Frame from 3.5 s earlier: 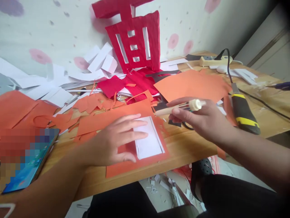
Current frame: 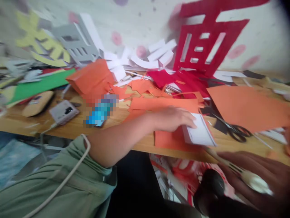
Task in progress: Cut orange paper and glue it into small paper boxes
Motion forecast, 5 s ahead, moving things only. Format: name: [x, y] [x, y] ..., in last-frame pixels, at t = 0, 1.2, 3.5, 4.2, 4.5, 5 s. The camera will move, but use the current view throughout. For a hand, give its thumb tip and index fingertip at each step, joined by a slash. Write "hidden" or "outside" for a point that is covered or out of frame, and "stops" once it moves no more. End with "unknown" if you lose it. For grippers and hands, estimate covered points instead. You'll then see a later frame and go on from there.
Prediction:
cream multicolor pen: hidden outside [197, 90] [175, 105] [175, 100] [172, 105]
left hand: [177, 120]/[194, 128] [180, 121]/[194, 130] [206, 151]/[212, 143] [216, 143]/[211, 142] [214, 140]/[211, 141] [194, 134]/[188, 128]

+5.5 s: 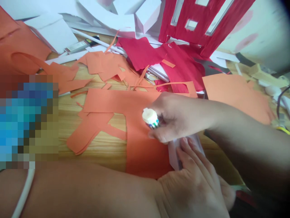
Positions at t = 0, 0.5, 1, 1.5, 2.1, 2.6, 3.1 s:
cream multicolor pen: [151, 119] [161, 102] [184, 95] [219, 105] [215, 105] [217, 106] [214, 103]
left hand: [209, 176]/[202, 165] [209, 176]/[200, 166] [203, 174]/[192, 157] [205, 168]/[201, 166] [200, 163]/[202, 167] [203, 163]/[202, 166] [204, 165]/[203, 167]
right hand: [153, 128]/[165, 131] [155, 109]/[166, 110] [173, 97]/[185, 99] [209, 105]/[220, 110] [202, 104]/[211, 111] [207, 106]/[213, 111] [205, 103]/[218, 107]

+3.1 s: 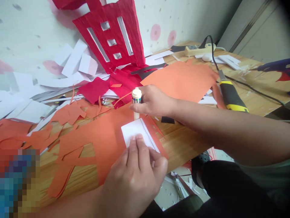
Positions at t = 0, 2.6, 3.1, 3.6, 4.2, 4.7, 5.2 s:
cream multicolor pen: [137, 103] [110, 93] [113, 89] [131, 97] hidden [228, 120] [196, 100]
small white paper box: [139, 136] [139, 136] [139, 136] [139, 136] [139, 136] [135, 132] [73, 115]
right hand: [133, 106]/[139, 105] [133, 100]/[135, 102] [134, 101]/[135, 106] [142, 108]/[147, 111] [169, 171]/[178, 173] [210, 117]/[198, 105] [193, 108]/[188, 101]

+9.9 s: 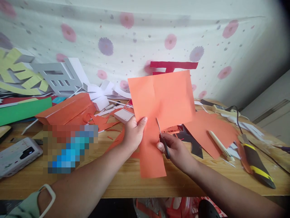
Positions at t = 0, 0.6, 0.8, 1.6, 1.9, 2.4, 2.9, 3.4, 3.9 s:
L-shaped orange paper sheet: [158, 109] [162, 113] [162, 112] [164, 115] [163, 119] [161, 123] [158, 124] [163, 126] [160, 126]
black-handled scissors: [163, 140] [165, 137] [164, 137] [168, 135] [170, 133] [174, 130] [177, 136] [183, 135] [180, 138]
left hand: [148, 117]/[147, 115] [149, 120]/[149, 116] [150, 120]/[150, 116] [156, 124]/[157, 121] [160, 127]/[162, 125] [162, 129]/[165, 128] [160, 127]/[163, 131] [164, 134]/[168, 135] [163, 133]/[168, 143]
right hand: [155, 143]/[156, 144] [159, 140]/[153, 141] [159, 142]/[154, 140] [160, 137]/[159, 138] [163, 135]/[160, 136] [167, 133]/[164, 133] [176, 137]/[169, 143] [183, 138]/[174, 140] [186, 146]/[171, 144]

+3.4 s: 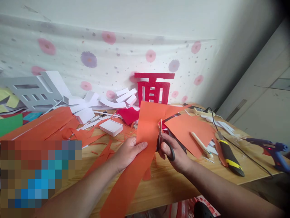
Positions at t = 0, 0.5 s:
left hand: [148, 143]/[152, 143] [147, 141]/[152, 151]
right hand: [161, 144]/[157, 147] [164, 152]/[154, 152]

